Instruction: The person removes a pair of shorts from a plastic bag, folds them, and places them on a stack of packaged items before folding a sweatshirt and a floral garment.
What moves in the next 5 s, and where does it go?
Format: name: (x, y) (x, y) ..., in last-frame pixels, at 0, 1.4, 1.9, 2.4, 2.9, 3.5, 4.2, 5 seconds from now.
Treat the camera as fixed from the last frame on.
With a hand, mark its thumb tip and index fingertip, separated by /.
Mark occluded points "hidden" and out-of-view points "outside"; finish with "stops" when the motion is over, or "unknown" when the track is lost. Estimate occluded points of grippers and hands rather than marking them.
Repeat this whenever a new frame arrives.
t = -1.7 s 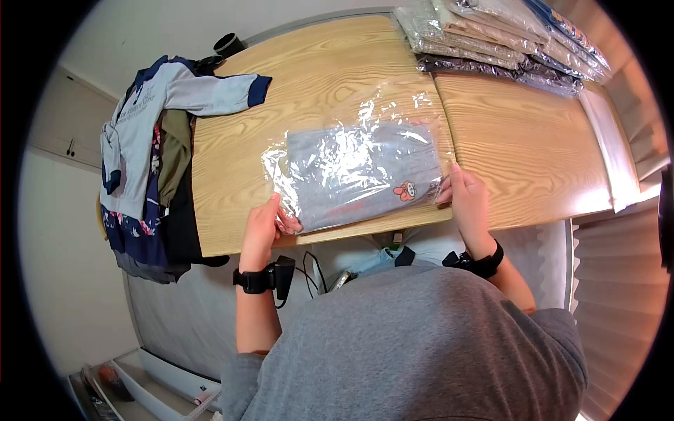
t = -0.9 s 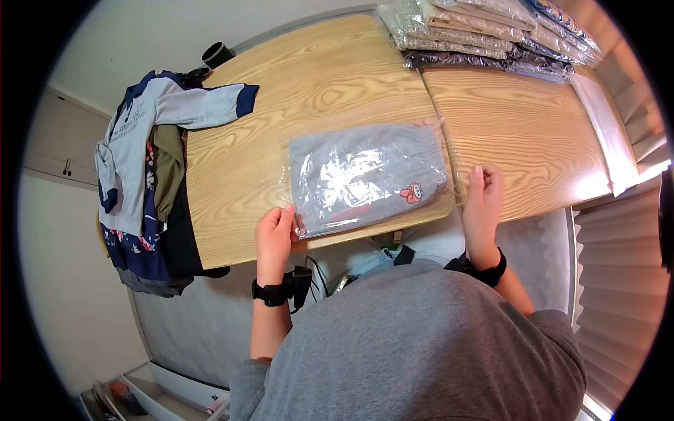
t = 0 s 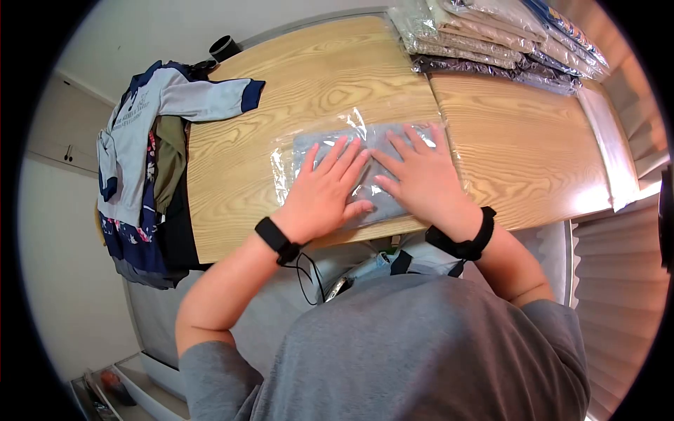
grey folded pants in clear plastic bag: (369, 172) (367, 167) (367, 163) (371, 167) (370, 160) (373, 167) (378, 164) (387, 155)
left hand: (367, 200)/(364, 150) (351, 206)/(355, 162) (353, 208)/(350, 164) (347, 198)/(346, 156) unknown
right hand: (380, 176)/(381, 147) (374, 178)/(374, 152) (375, 178)/(372, 149) (379, 181)/(376, 149) (404, 168)/(404, 143) (477, 156)/(475, 151) (464, 158)/(465, 173) (476, 192)/(496, 122)

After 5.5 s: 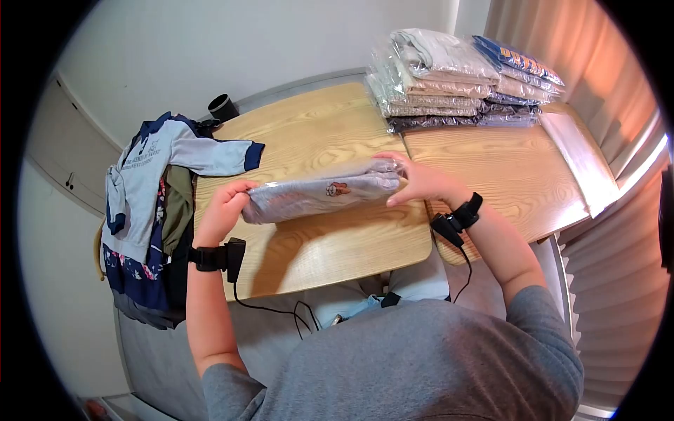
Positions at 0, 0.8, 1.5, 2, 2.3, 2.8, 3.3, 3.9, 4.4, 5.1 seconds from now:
grey folded pants in clear plastic bag: (321, 195) (331, 176) (345, 204) (345, 203) (347, 203) (349, 203) (356, 190) (363, 207) (370, 197) (510, 12)
left hand: (245, 194)/(259, 188) (262, 194)/(264, 187) (296, 236)/(286, 227) (300, 249)/(290, 234) (298, 245)/(299, 240) (297, 244)/(300, 242) (311, 230)/(318, 228) (321, 253)/(322, 246) (326, 260)/(321, 246) (321, 256)/(321, 256)
right hand: (388, 203)/(375, 155) (400, 145)/(386, 150) (404, 190)/(402, 197) (408, 189)/(410, 188) (405, 204)/(417, 187) (412, 197)/(424, 184) (444, 213)/(433, 225) (403, 226)/(391, 227) (394, 206)/(391, 201) (545, 15)/(538, 13)

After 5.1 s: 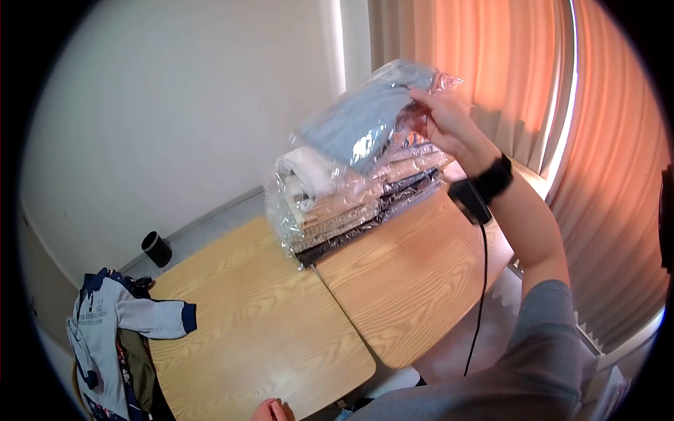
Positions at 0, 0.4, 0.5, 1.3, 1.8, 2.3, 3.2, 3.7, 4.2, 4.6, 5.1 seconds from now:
grey folded pants in clear plastic bag: (366, 116) (375, 121) (378, 123) (391, 131) stops
grey and navy sweatshirt with bear print: (100, 332) (100, 332) (100, 332) (100, 332) (100, 347) (98, 324) outside (237, 392) (226, 373) (246, 384) (261, 358)

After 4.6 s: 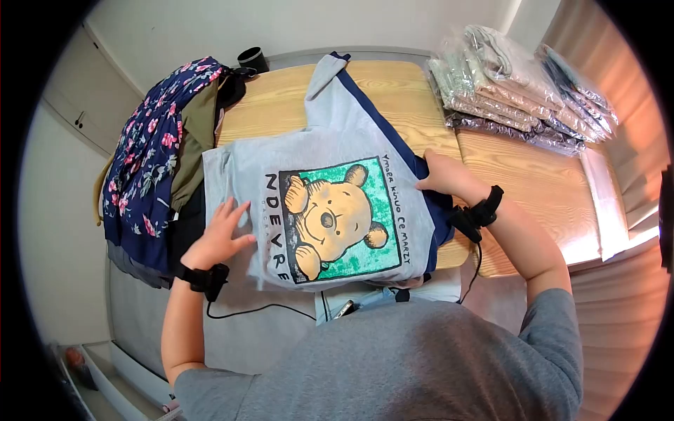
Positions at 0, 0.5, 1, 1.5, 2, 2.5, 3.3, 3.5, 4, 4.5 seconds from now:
grey and navy sweatshirt with bear print: (321, 210) (356, 190) (350, 200) (344, 194) (353, 206) (355, 216) (353, 194) (354, 192) (364, 189) (355, 186)
left hand: (249, 237)/(246, 199) (300, 190)/(290, 156) (227, 243)/(226, 237) (229, 223)/(222, 232) (227, 273)/(236, 277) (255, 285)/(259, 279) (215, 233)/(231, 225) (228, 244)/(226, 228) (274, 229)/(278, 220) (235, 246)/(227, 240)
right hand: (418, 182)/(427, 161) (463, 126)/(470, 118) (462, 291)/(462, 277) (453, 267)/(450, 276) (436, 287)/(433, 268) (479, 278)/(465, 263) (465, 160)/(450, 165) (474, 200)/(474, 186) (469, 232)/(470, 239) (468, 188)/(468, 188)

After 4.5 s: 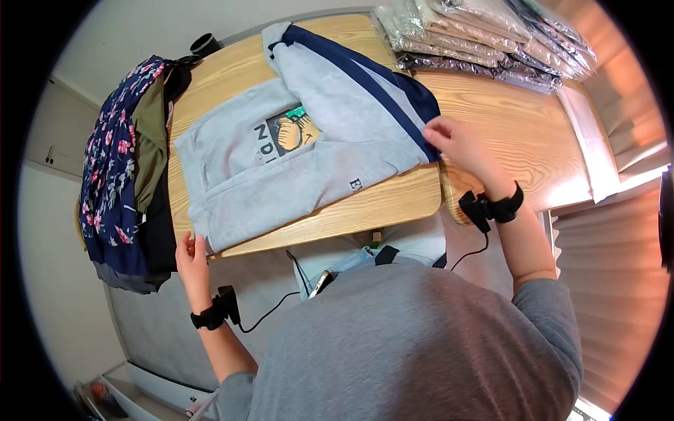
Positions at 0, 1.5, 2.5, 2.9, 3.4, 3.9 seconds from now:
grey and navy sweatshirt with bear print: (311, 147) (298, 153) stops
left hand: (197, 234)/(190, 230) (186, 218)/(183, 207) (180, 223)/(178, 210) (183, 234)/(177, 223) (179, 209)/(182, 206) (184, 229)/(188, 220)
right hand: (427, 129)/(428, 129) (381, 127)/(396, 107) (393, 134)/(389, 131) (396, 133)/(391, 130) (399, 135)/(394, 130) (314, 166)/(306, 147)

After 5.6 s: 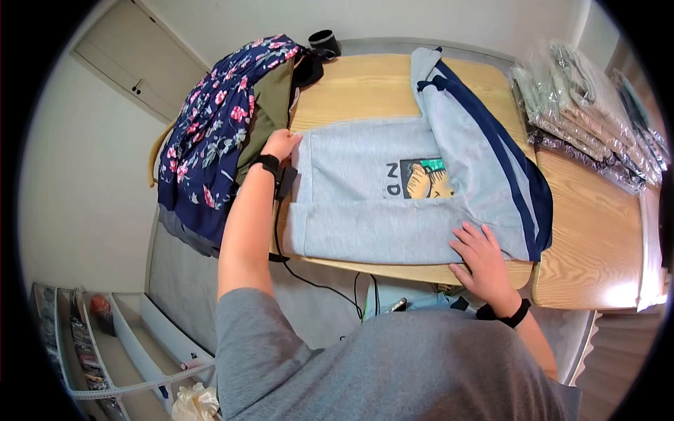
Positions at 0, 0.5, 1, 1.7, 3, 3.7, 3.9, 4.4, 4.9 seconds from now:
grey and navy sweatshirt with bear print: (419, 189) (438, 202) (457, 209) (465, 190) (460, 210) (428, 203) (428, 203) (427, 205) (426, 195)
left hand: (300, 132)/(293, 141) (324, 234)/(326, 201) (380, 212)/(394, 182) (448, 91)/(459, 81) (303, 235)/(315, 227) (305, 242)/(309, 239) (303, 241)/(306, 237) (289, 254)/(299, 241) (318, 214)/(313, 203)
right hand: (456, 264)/(455, 241) (462, 266)/(463, 244) (551, 252)/(544, 243) (545, 258)/(543, 247) (543, 244)/(549, 241) (541, 245)/(546, 242) (541, 245)/(546, 241) (543, 248)/(543, 236) (422, 220)/(426, 185)

